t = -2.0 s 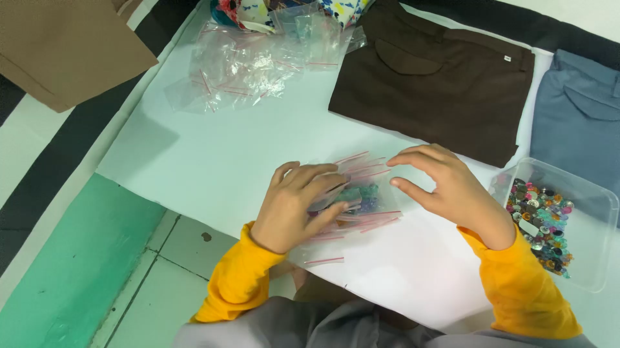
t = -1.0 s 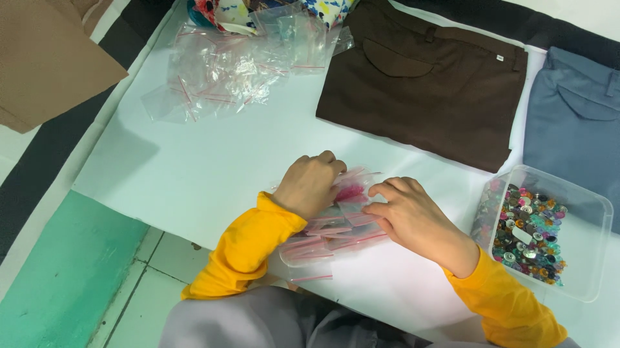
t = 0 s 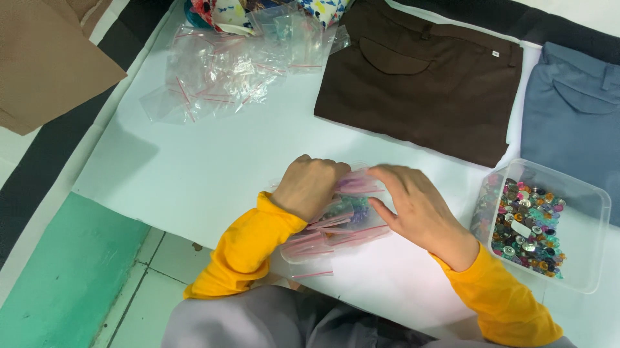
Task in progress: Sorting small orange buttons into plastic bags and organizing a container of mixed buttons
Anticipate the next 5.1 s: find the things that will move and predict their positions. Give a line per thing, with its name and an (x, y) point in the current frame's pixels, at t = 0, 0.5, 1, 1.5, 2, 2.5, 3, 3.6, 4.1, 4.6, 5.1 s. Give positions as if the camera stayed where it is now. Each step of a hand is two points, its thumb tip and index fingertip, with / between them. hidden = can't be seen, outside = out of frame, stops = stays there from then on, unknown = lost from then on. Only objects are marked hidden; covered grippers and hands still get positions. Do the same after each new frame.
clear tub of small zip bags: (332, 217) (332, 217) (332, 217) (332, 217) (332, 217) (332, 217) (332, 217) (313, 196) (227, 150) (223, 143) (221, 143)
left hand: (329, 186)/(343, 180) (330, 193)/(337, 165) (331, 194)/(333, 177) (307, 191)/(313, 188) (307, 197)/(316, 185) (311, 214)/(310, 205) (288, 247)/(267, 182) (257, 230)/(252, 201) (190, 191)/(189, 177) (196, 187)/(189, 174) (250, 219)/(241, 209)
right hand: (371, 197)/(366, 169) (369, 190)/(358, 175) (370, 187)/(362, 179) (373, 182)/(369, 181) (363, 206)/(352, 174) (348, 221)/(343, 183) (366, 203)/(350, 167) (395, 175)/(349, 164) (271, 112)/(253, 107) (289, 101)/(251, 97) (307, 153)/(299, 141)

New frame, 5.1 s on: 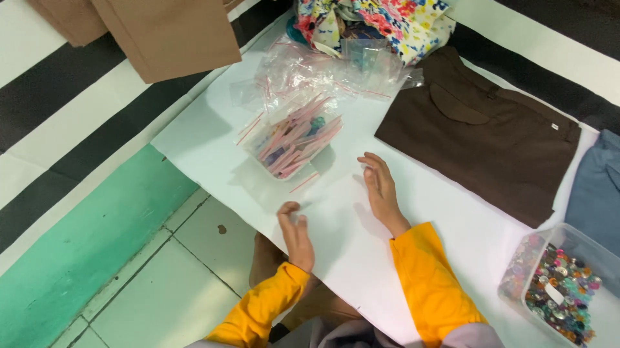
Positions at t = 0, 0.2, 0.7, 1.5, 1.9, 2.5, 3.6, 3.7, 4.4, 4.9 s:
left hand: (299, 215)/(293, 204) (383, 250)/(377, 218) (561, 310)/(580, 289) (517, 279)/(530, 274) (537, 266)/(553, 264) (582, 270)/(616, 255) (527, 274)/(545, 270) (553, 273)/(568, 270) (576, 317)/(610, 275) (526, 272)/(544, 272)
right hand: (369, 170)/(361, 159) (391, 222)/(394, 206) (613, 312)/outside (544, 302)/(557, 281) (589, 292)/(593, 277) (619, 301)/(615, 280) (583, 297)/(586, 281) (603, 293)/(606, 277) outside (558, 311)/(585, 276)

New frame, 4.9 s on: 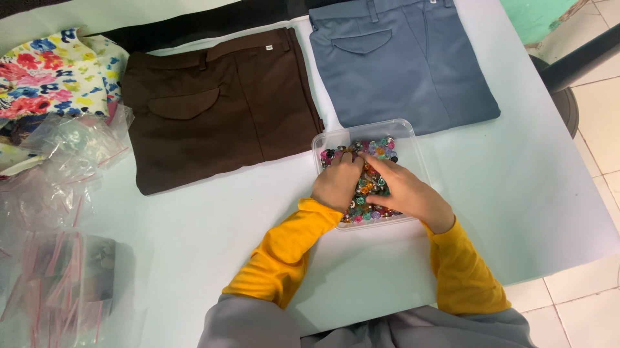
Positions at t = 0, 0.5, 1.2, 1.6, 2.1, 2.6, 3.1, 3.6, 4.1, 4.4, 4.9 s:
small orange button: hidden hidden hidden hidden hidden hidden (280, 196) (250, 201) (255, 202) stops
small orange button: hidden hidden hidden hidden (371, 166) (381, 143) (291, 232) (271, 196) stops
left hand: (346, 176)/(355, 165) (351, 152)/(363, 133) (359, 178)/(360, 164) (351, 175)/(354, 169) (360, 166)/(360, 162) (367, 158)/(370, 153) (277, 199)/(281, 196) (247, 207)/(249, 202) (255, 207)/(254, 200) (256, 208)/(255, 199) (265, 216)/(261, 200)
right hand: (366, 200)/(362, 154) (380, 159)/(372, 148) (367, 186)/(367, 158) (379, 181)/(375, 173) (372, 165)/(365, 162) (386, 146)/(380, 138) (295, 236)/(279, 230) (271, 197)/(267, 194) (271, 203)/(267, 197) (273, 203)/(268, 196) (275, 232)/(269, 223)

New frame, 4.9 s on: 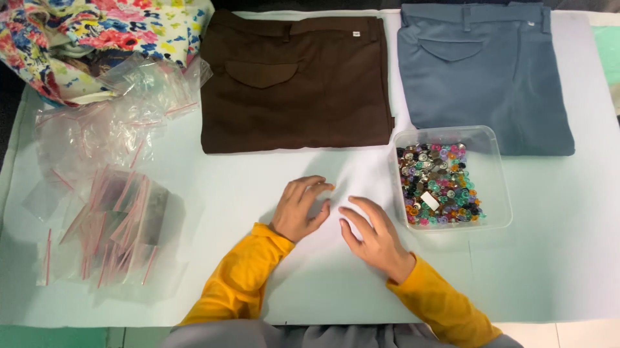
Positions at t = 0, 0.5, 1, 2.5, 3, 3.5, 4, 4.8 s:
small orange button: hidden hidden hidden hidden hidden hidden (396, 181) (278, 186)
small orange button: hidden hidden hidden hidden hidden (467, 179) (436, 192) (296, 187)
left hand: (329, 202)/(331, 186) (412, 209)/(419, 187) (412, 177)/(415, 174) (425, 203)/(426, 193) (430, 206)/(432, 202) (445, 182)/(457, 174) (391, 182)/(396, 178) (282, 194)/(284, 185)
right hand: (343, 221)/(341, 210) (455, 219)/(452, 180) (439, 199)/(441, 181) (440, 197)/(438, 191) (455, 185)/(448, 180) (473, 182)/(464, 174) (436, 197)/(440, 185) (296, 191)/(296, 184)

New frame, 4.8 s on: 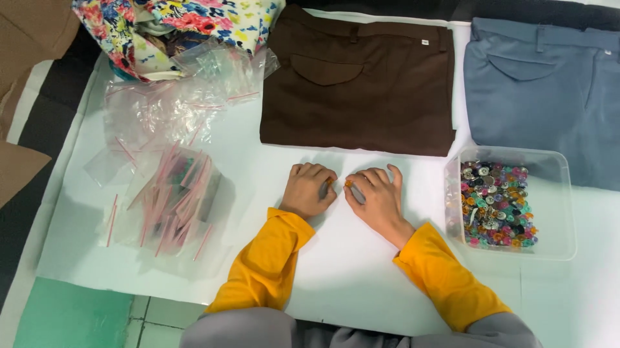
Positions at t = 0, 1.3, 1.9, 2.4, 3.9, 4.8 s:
small orange button: (382, 190) (382, 190) (395, 184) stops
left hand: (330, 189)/(333, 180) (345, 186)/(344, 177) (328, 186)/(333, 169) (331, 184)/(334, 169) (473, 201)/(480, 196) (459, 203)/(464, 198)
right hand: (347, 187)/(348, 181) (367, 188)/(370, 179) (395, 186)/(391, 177) (394, 194)/(397, 179) (527, 214)/(516, 201) (509, 213)/(503, 204)

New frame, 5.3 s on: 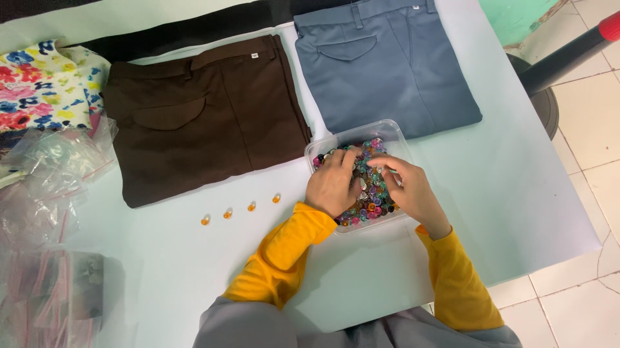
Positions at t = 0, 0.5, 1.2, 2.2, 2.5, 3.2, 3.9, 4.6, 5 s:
small orange button: hidden hidden hidden (311, 233) (278, 222) (281, 213) stops
left hand: (356, 182)/(358, 152) (351, 194)/(350, 188) (344, 188)/(345, 191) (264, 229)/(267, 223) (253, 230)/(254, 226) (254, 226)/(256, 216) (267, 240)/(263, 230) (345, 180)/(351, 190) (341, 188)/(346, 188)
right hand: (385, 172)/(370, 163) (370, 186)/(366, 175) (374, 179)/(374, 176) (307, 237)/(296, 233) (273, 230)/(270, 227) (275, 217)/(274, 212) (283, 254)/(278, 245) (361, 215)/(364, 183) (377, 187)/(370, 178)

